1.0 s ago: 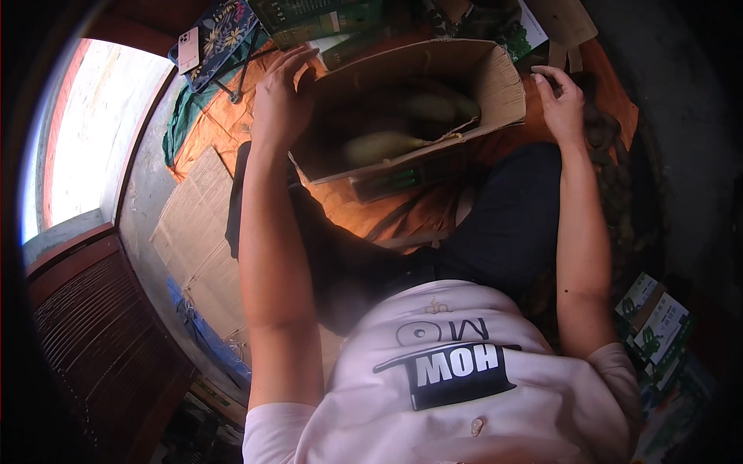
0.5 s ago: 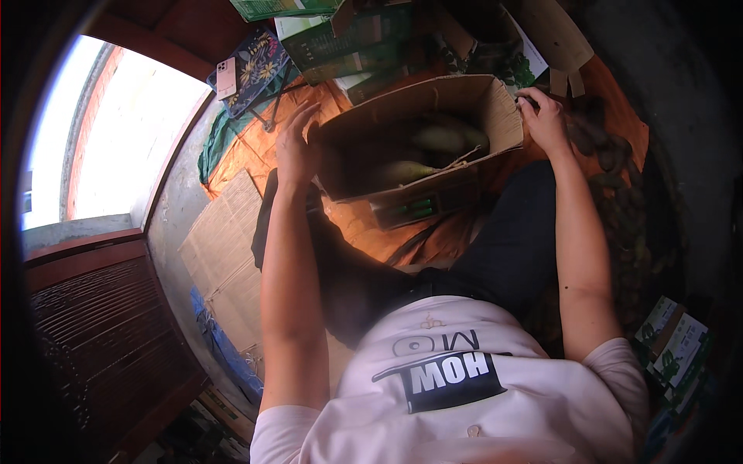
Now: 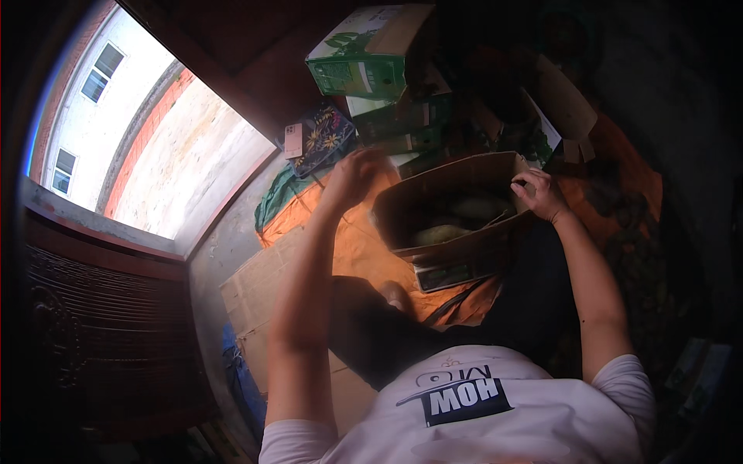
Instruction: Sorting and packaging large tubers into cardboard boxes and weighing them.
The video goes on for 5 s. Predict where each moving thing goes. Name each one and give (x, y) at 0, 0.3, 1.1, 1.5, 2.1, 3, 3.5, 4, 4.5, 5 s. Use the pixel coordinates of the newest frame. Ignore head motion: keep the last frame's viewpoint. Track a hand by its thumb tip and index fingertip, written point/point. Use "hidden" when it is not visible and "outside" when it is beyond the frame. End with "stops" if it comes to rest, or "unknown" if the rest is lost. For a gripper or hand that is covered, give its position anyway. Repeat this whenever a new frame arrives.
open cardboard box filled with tubers: (450, 206) (446, 206) (347, 217) (283, 312) (313, 411) hidden hidden hidden hidden (286, 356)
empty white and green cardboard box: (555, 116) (555, 116) (555, 116) (555, 116) (555, 116) (555, 116) (557, 119) (570, 132) (608, 160) (491, 180)
left hand: (377, 166)/(385, 150) (388, 193)/(389, 179) (310, 223)/(306, 224) (250, 337)/(248, 332) (262, 411)/(264, 405) (399, 178)/(401, 152) (450, 194)/(449, 177) (457, 186)/(453, 181) (467, 173)/(469, 150) (417, 162)/(400, 140)
right hand: (516, 186)/(520, 181) (507, 233)/(504, 218) (421, 200)/(419, 203) (324, 303)/(330, 301) (325, 378)/(318, 378) (577, 173)/(577, 161) (553, 140)/(558, 126) (564, 148)/(570, 146) (632, 199)/(638, 199) (571, 199)/(565, 196)

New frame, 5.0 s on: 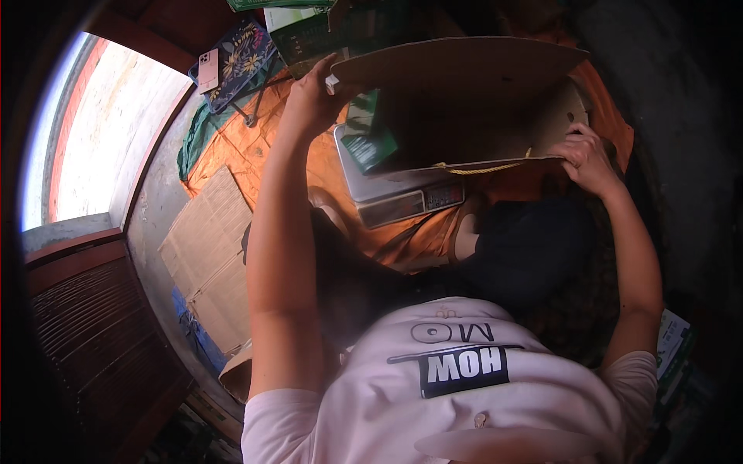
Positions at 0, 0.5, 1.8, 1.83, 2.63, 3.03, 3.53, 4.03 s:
empty white and green cardboard box: (459, 110) (405, 135) (398, 139) (400, 139) (410, 132) stops
left hand: (360, 88)/(337, 58) (314, 113)/(303, 119) (294, 126)/(298, 115) (289, 125)/(296, 109) (251, 97)/(245, 77) (264, 116)/(265, 92) (261, 108)/(283, 58) (343, 89)/(336, 69)
right hand: (564, 157)/(559, 152) (499, 165)/(489, 161) (502, 153)/(499, 138) (517, 144)/(514, 128) (535, 288)/(544, 266) (531, 294)/(538, 272) (547, 269)/(568, 252) (580, 155)/(590, 105)

